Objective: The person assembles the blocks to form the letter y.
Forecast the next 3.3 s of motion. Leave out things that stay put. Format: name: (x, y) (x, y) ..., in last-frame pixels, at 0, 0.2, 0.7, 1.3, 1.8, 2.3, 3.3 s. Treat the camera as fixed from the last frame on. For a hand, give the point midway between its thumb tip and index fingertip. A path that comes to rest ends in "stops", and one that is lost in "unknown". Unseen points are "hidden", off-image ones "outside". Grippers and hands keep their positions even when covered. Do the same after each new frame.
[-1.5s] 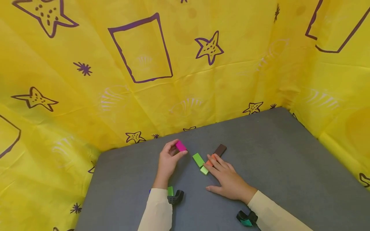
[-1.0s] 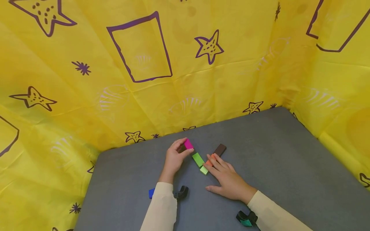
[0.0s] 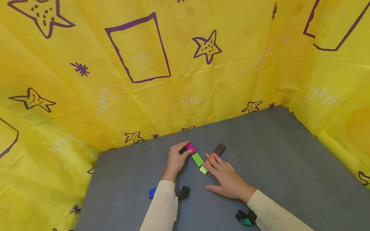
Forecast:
left hand: (189, 146) (188, 147) (189, 147) (189, 147) (184, 144) (166, 140) (141, 147)

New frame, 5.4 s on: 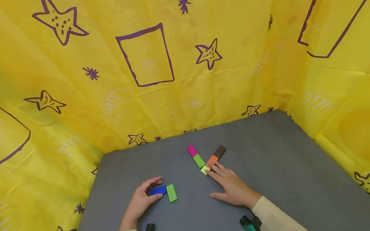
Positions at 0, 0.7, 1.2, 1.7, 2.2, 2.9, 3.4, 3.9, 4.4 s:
blue block: (159, 191) (155, 182) (150, 179) (151, 177) (150, 176) (158, 174) (164, 172) (175, 171) (187, 174)
left hand: (159, 188) (155, 182) (149, 179) (149, 179) (149, 178) (156, 176) (163, 174) (174, 173) (188, 177)

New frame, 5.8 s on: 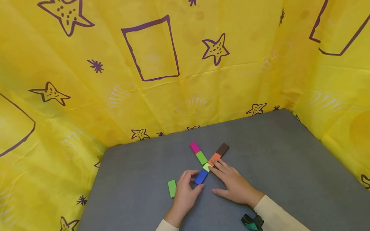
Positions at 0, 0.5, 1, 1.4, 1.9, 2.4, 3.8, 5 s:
left hand: (200, 180) (197, 180) (196, 180) (198, 178) (197, 174) (179, 167) (154, 172) (171, 181)

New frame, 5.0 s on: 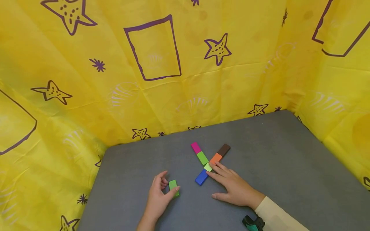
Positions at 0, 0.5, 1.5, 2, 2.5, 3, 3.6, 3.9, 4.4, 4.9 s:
green block: (173, 187) (174, 186) (175, 185) (181, 185) (186, 187) (190, 189) (193, 190) (193, 190) (193, 189) hidden
left hand: (171, 181) (171, 183) (176, 185) (181, 186) (186, 188) (191, 189) (185, 192) (187, 192) (192, 190) unknown

